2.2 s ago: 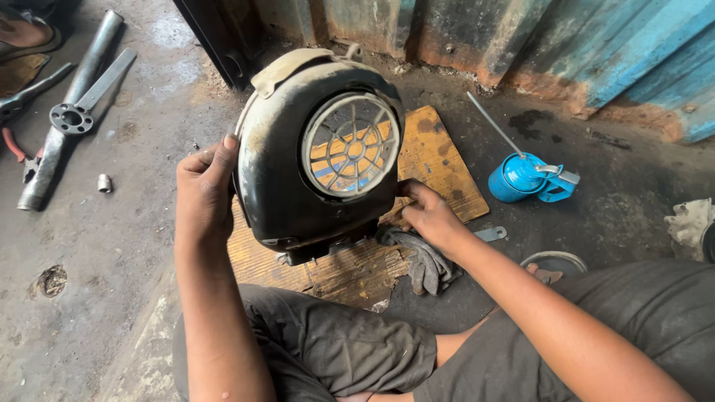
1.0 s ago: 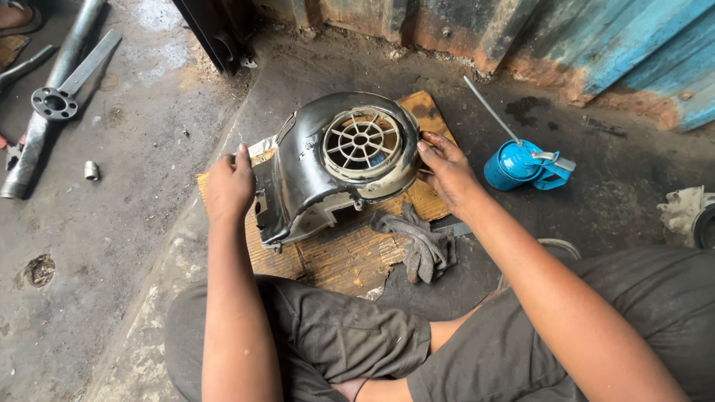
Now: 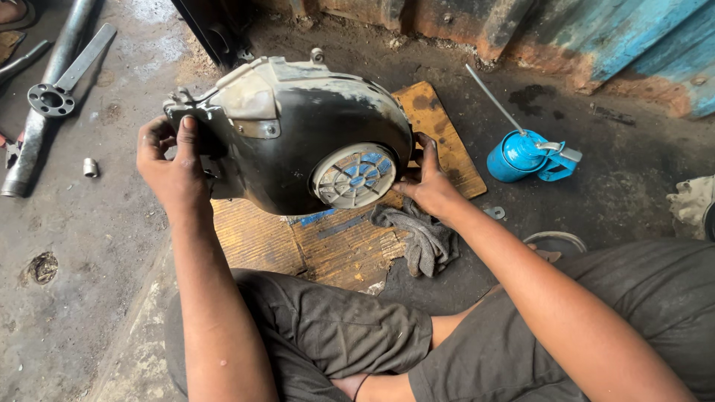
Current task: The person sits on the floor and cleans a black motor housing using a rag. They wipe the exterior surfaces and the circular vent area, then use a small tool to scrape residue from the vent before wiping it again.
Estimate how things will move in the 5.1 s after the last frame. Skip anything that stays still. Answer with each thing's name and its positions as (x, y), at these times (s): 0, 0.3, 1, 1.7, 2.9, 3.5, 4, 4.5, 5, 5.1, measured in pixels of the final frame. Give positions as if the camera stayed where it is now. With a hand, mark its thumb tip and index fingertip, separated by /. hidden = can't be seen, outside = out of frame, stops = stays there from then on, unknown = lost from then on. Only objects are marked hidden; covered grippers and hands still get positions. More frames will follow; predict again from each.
black motor housing with round vent: (296, 136) (299, 132) (293, 137) (301, 129) (300, 149) (300, 149) (308, 132) (323, 115) stops
left hand: (191, 119)/(180, 119) (195, 124)/(182, 110) (186, 132)/(180, 114) (189, 130)/(178, 109) (195, 134)/(187, 120) (187, 138)/(187, 130) (159, 130)/(185, 127) (176, 126)/(210, 120) stops
right hand: (394, 185)/(426, 133) (400, 179)/(431, 131) (404, 166)/(413, 139) (408, 170)/(423, 126) (397, 179)/(413, 145) (404, 164)/(413, 147) (426, 136)/(425, 114) (428, 125)/(435, 86) stops

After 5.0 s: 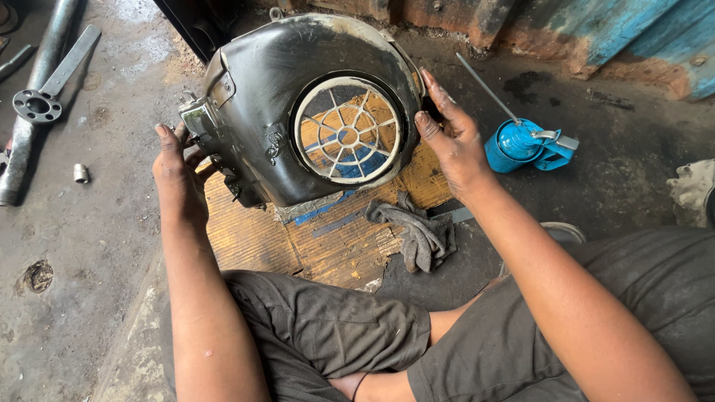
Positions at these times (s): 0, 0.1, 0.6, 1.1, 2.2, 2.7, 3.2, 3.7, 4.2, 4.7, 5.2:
black motor housing with round vent: (307, 112) (306, 112) (311, 107) (329, 118) stops
left hand: (159, 126)/(198, 117) (157, 127)/(199, 117) (164, 130)/(200, 127) (201, 134)/(254, 149) (196, 134)/(251, 145) stops

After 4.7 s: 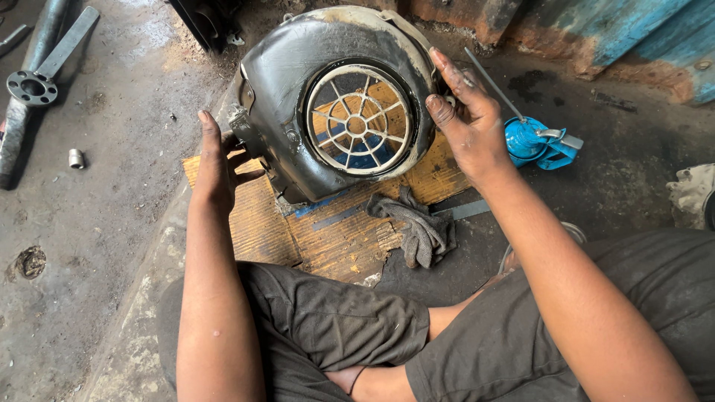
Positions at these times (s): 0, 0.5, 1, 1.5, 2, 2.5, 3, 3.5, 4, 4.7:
black motor housing with round vent: (333, 104) (333, 103) (332, 104) (331, 104) (329, 100) (335, 95) (321, 155) (318, 163) (296, 152) (296, 152)
grey rag: (418, 227) (418, 227) (418, 227) (418, 227) (418, 227) (418, 227) (418, 227) (411, 239) (388, 211) (373, 208)
left hand: (200, 117)/(253, 130) (200, 117)/(251, 130) (201, 118)/(253, 131) (198, 117)/(250, 132) (193, 116)/(250, 126) (197, 114)/(238, 123) (229, 130)/(235, 168) (205, 123)/(210, 138) (376, 207)/(382, 180) (392, 189)/(386, 183)
right hand: (426, 103)/(434, 58) (426, 102)/(433, 57) (427, 101)/(433, 57) (425, 102)/(431, 58) (426, 99)/(433, 54) (436, 96)/(443, 55) (414, 139)/(420, 122) (388, 211)/(401, 200) (429, 211)/(409, 185) (413, 178)/(412, 161)

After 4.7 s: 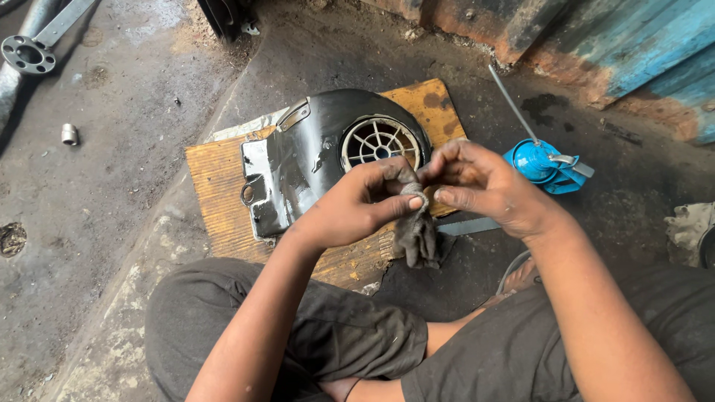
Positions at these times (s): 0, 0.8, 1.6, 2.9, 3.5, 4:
grey rag: (418, 226) (424, 192) (513, 232) (440, 219) (454, 212) (407, 263)
left hand: (420, 205)/(413, 198) (319, 121)/(306, 127) (374, 273)/(381, 263) (414, 174)/(438, 179) (420, 180)/(441, 186) (419, 234)/(418, 223)
right hand: (441, 197)/(440, 178) (516, 222)/(514, 208) (554, 165)/(576, 163) (496, 160)/(525, 178) (578, 141)/(575, 122) (450, 162)/(437, 151)

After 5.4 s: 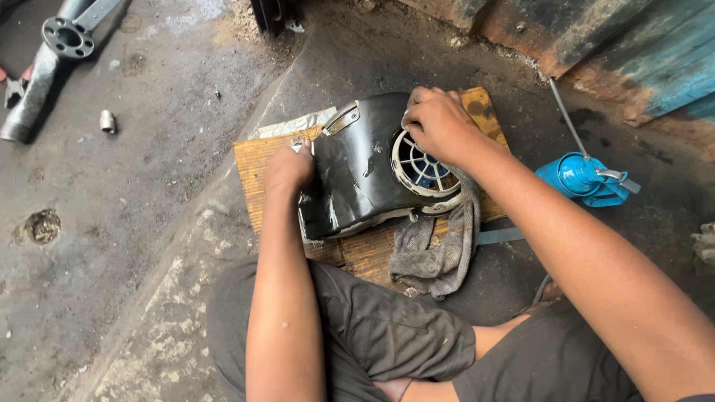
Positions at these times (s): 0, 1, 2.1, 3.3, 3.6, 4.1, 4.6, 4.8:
black motor housing with round vent: (374, 165) (363, 161) (390, 182) (381, 173) (374, 174) (372, 177) (379, 175) (373, 171)
grey rag: (441, 248) (431, 251) (441, 269) (434, 262) (432, 260) (433, 263) (427, 259) (433, 257)
left hand: (307, 142)/(291, 158) (266, 81)/(280, 115) (307, 94)/(300, 141) (279, 105)/(302, 131) (270, 112)/(294, 135) (268, 115)/(292, 140) stops
right hand: (410, 128)/(409, 127) (436, 157)/(431, 149) (452, 176)/(455, 173) (459, 222)/(463, 223) (467, 208)/(468, 208) (466, 214)/(471, 212) (452, 220)/(455, 221) (468, 201)/(470, 200)

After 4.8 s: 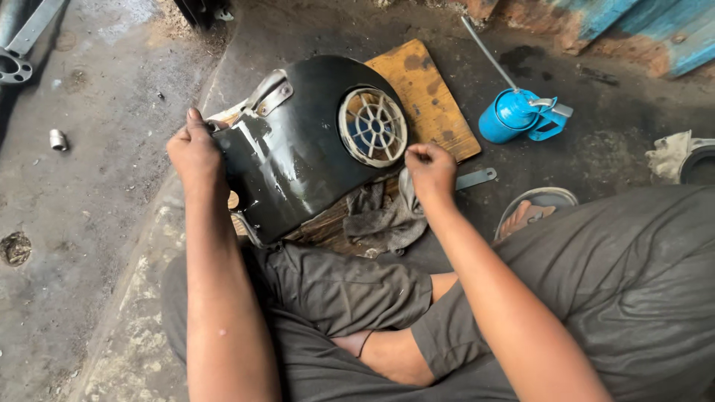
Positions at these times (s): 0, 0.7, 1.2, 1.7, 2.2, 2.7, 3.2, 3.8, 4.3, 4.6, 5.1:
black motor housing with round vent: (307, 143) (318, 147) (362, 120) (374, 104) (367, 115) (373, 115) (375, 107) (378, 105) (354, 110) (348, 119) (346, 116)
grey rag: (388, 214) (377, 219) (366, 232) (363, 228) (367, 231) (368, 229) (367, 232) (361, 226) (385, 216) (388, 217) (376, 220)
left hand: (192, 111)/(223, 128) (199, 131)/(227, 131) (273, 135)/(292, 138) (293, 137)/(306, 130) (286, 138)/(302, 133) (291, 140)/(303, 132) (297, 136)/(307, 122) (299, 128)/(315, 123) (285, 153)/(292, 146) (283, 159)/(289, 156) (279, 165)/(284, 156)
right hand: (410, 155)/(411, 153) (402, 156)/(406, 154) (347, 124)/(351, 115) (313, 158)/(305, 154) (360, 178)/(350, 173) (378, 199)/(359, 184) (322, 135)/(307, 126) (333, 130)/(319, 120) (404, 163)/(400, 154) (365, 96)/(367, 85) (363, 165)/(346, 144)

